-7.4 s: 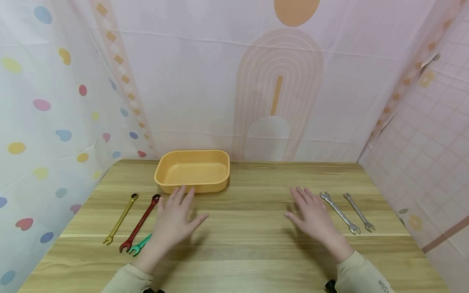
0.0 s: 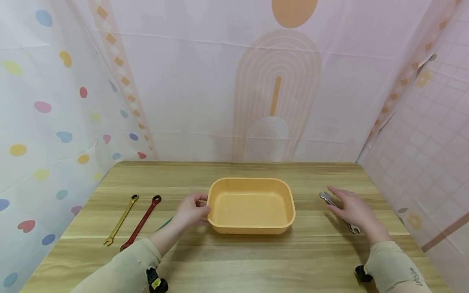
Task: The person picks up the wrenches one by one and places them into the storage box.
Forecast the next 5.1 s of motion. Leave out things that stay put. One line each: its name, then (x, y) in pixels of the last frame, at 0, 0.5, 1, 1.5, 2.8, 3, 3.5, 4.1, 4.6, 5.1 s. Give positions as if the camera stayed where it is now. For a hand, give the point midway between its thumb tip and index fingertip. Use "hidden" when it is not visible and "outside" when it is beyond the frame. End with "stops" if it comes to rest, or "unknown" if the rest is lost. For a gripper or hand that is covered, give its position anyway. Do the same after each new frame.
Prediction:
left hand: (200, 204) (201, 210) stops
right hand: (316, 196) (315, 196) (316, 197) (315, 198) (320, 205) (321, 206) (323, 207) (324, 208) stops

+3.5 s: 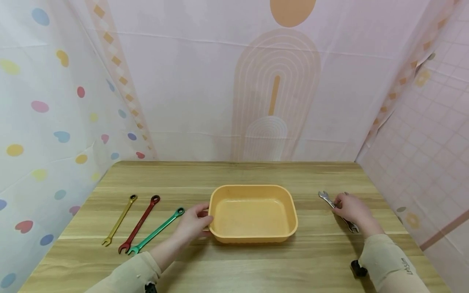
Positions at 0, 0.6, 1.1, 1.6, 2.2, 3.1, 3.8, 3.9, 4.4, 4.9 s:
larger silver open-end wrench: (338, 212) (338, 212) (338, 211) (339, 212) (337, 212) (332, 208) (318, 194) (315, 193) (301, 186) (285, 192)
right hand: (322, 207) (323, 207) (324, 208) (324, 210) (323, 210) (316, 203) (302, 191) (300, 190) (286, 187) (270, 192)

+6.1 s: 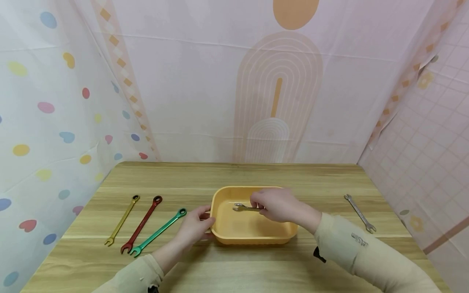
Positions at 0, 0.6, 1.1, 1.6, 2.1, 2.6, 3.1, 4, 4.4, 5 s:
larger silver open-end wrench: (259, 210) (256, 223) (258, 230) stops
right hand: (247, 210) (244, 220) (245, 227) (243, 227) (243, 225) (236, 221) (240, 225) (238, 217) (240, 212) (245, 204)

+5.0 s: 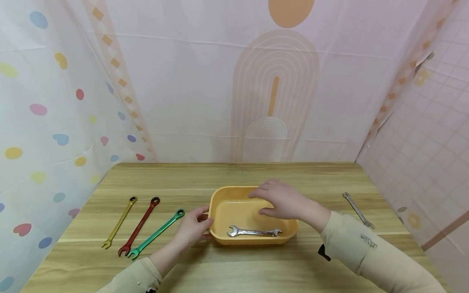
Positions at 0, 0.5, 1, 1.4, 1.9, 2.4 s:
right hand: (243, 204) (250, 200) (261, 194) (270, 190) (283, 189) (295, 189)

